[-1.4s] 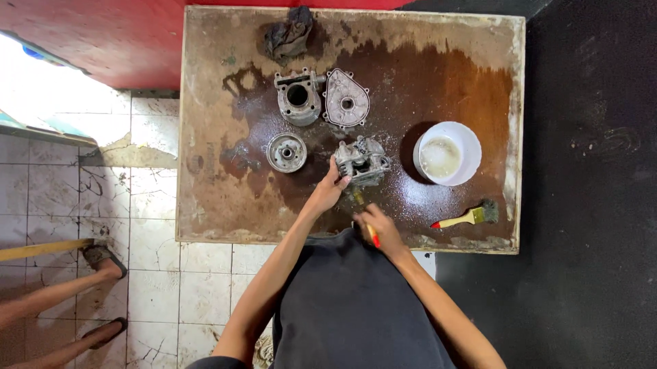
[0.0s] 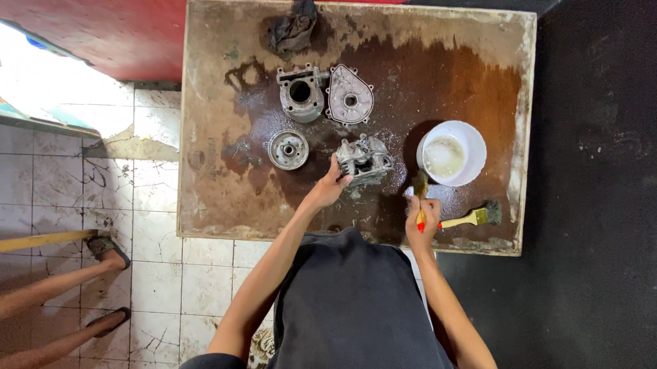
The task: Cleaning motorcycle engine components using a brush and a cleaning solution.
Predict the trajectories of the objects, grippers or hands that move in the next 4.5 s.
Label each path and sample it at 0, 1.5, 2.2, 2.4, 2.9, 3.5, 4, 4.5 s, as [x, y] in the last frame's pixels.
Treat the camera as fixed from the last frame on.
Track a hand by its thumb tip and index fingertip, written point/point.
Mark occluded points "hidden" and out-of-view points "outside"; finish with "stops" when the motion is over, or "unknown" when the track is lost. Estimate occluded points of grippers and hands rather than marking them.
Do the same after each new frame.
yellow paintbrush with red tip: [421, 201] [373, 173] [371, 175] [390, 160] [365, 181] [384, 166] [376, 175] [386, 165]
right hand: [414, 199]/[409, 198] [363, 172]/[359, 176] [362, 172]/[362, 175] [391, 150]/[387, 167] [354, 183]/[351, 183] [379, 160]/[375, 162] [366, 174]/[366, 186] [381, 160]/[378, 167]

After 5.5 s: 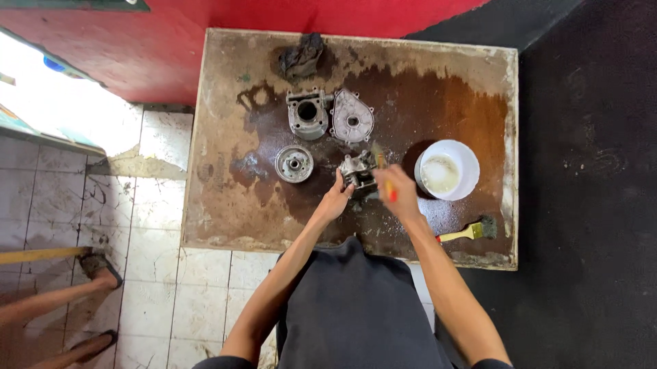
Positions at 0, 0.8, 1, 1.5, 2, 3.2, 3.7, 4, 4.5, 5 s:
yellow paintbrush with red tip: [384, 174] [460, 184] [464, 194] [424, 192] [394, 186] [401, 180] [390, 191] [381, 205] [416, 203] [411, 199]
right hand: [379, 181]/[372, 176] [466, 178]/[456, 180] [465, 190]/[476, 192] [441, 192]/[438, 196] [384, 195]/[382, 197] [404, 178]/[400, 185] [389, 190]/[385, 198] [382, 204]/[378, 210] [418, 199]/[412, 206] [409, 201]/[406, 208]

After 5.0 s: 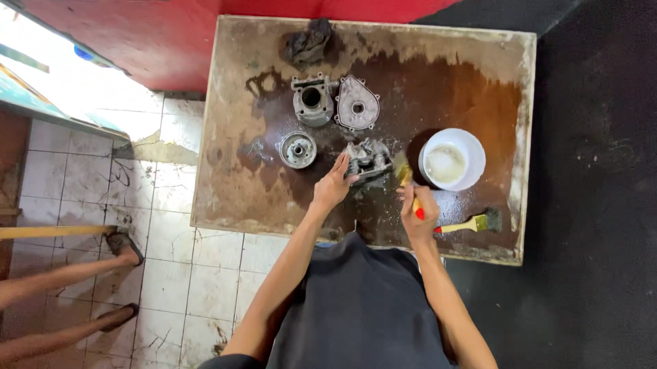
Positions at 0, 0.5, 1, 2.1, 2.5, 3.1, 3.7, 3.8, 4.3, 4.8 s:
yellow paintbrush with red tip: [410, 187] [397, 191] [382, 198] [393, 167] [387, 163] [397, 161] [372, 178] [382, 169] [377, 169] [390, 177]
right hand: [407, 189]/[404, 196] [397, 191]/[395, 199] [374, 203]/[374, 206] [387, 170]/[384, 177] [393, 160]/[389, 170] [391, 158]/[385, 167] [370, 176]/[369, 181] [372, 172]/[371, 177] [379, 165]/[378, 170] [386, 179]/[380, 183]

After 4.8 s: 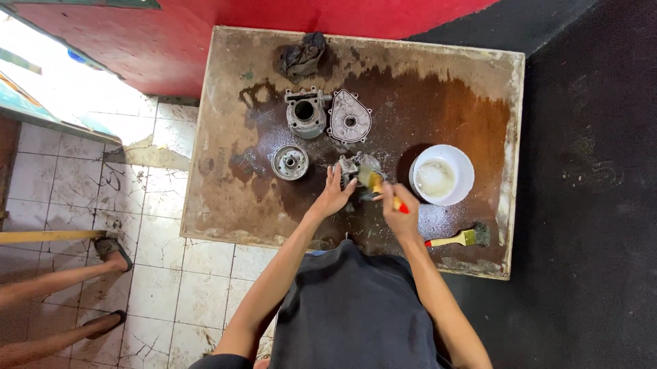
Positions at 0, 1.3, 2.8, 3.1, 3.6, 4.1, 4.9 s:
yellow paintbrush with red tip: [384, 191] [379, 181] [403, 147] [408, 161] [421, 217] [445, 189] [457, 197]
metal cylinder head: [358, 175] [362, 169] [397, 124] [402, 129] stops
teardrop-shaped metal cover: [349, 118] [349, 118] [349, 118] [349, 118] [354, 127] [344, 168] [351, 190]
left hand: [355, 181]/[336, 161] [364, 165]/[343, 161] [396, 116]/[373, 106] [366, 119]/[358, 112] [348, 156]/[351, 150] [343, 202]/[342, 190] [345, 225]/[344, 212]
right hand: [380, 192]/[374, 196] [370, 172]/[375, 184] [408, 119]/[407, 129] [422, 134]/[417, 142] [438, 198]/[422, 199] [461, 184]/[457, 197] [474, 201]/[459, 201]

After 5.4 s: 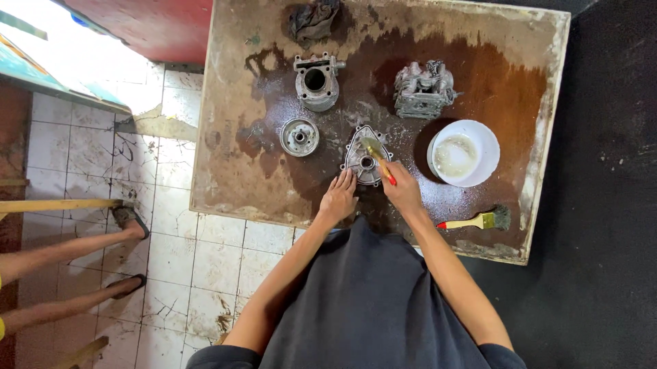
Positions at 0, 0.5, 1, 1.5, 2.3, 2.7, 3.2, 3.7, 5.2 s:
yellow paintbrush with red tip: [381, 164] [371, 178] [391, 152] [376, 166] [388, 168] [385, 183] [409, 177] [386, 190] [383, 150]
left hand: [357, 199]/[353, 175] [355, 197]/[349, 172] [354, 201]/[350, 176] [353, 203]/[350, 177] [353, 199]/[350, 176] [352, 180]/[350, 169] [349, 176]/[342, 166] [352, 173]/[345, 166] [351, 179]/[345, 162]
right hand: [379, 170]/[382, 161] [372, 181]/[370, 178] [399, 149]/[392, 151] [380, 162]/[379, 164] [393, 168]/[388, 170] [387, 185]/[385, 190] [416, 176]/[410, 180] [391, 192]/[389, 199] [383, 154]/[381, 159]

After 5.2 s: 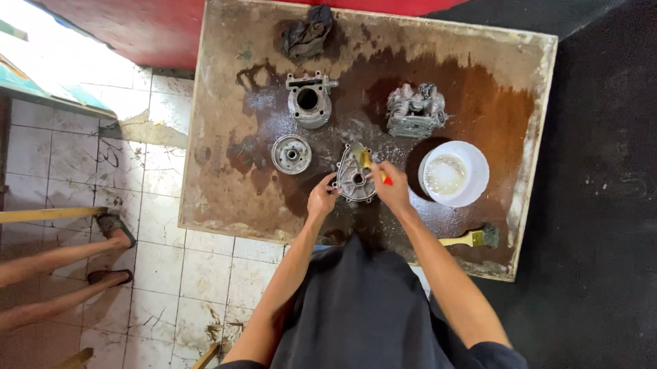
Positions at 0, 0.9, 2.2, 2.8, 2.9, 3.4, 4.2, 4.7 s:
yellow paintbrush with red tip: [372, 164] [397, 184] [385, 168] [375, 167] [376, 165] [362, 179] [376, 167] [363, 180]
right hand: [372, 167]/[370, 172] [402, 185]/[398, 189] [390, 168]/[387, 175] [377, 168]/[374, 172] [376, 166]/[374, 171] [366, 181]/[363, 185] [378, 164]/[375, 170] [365, 181]/[364, 185]

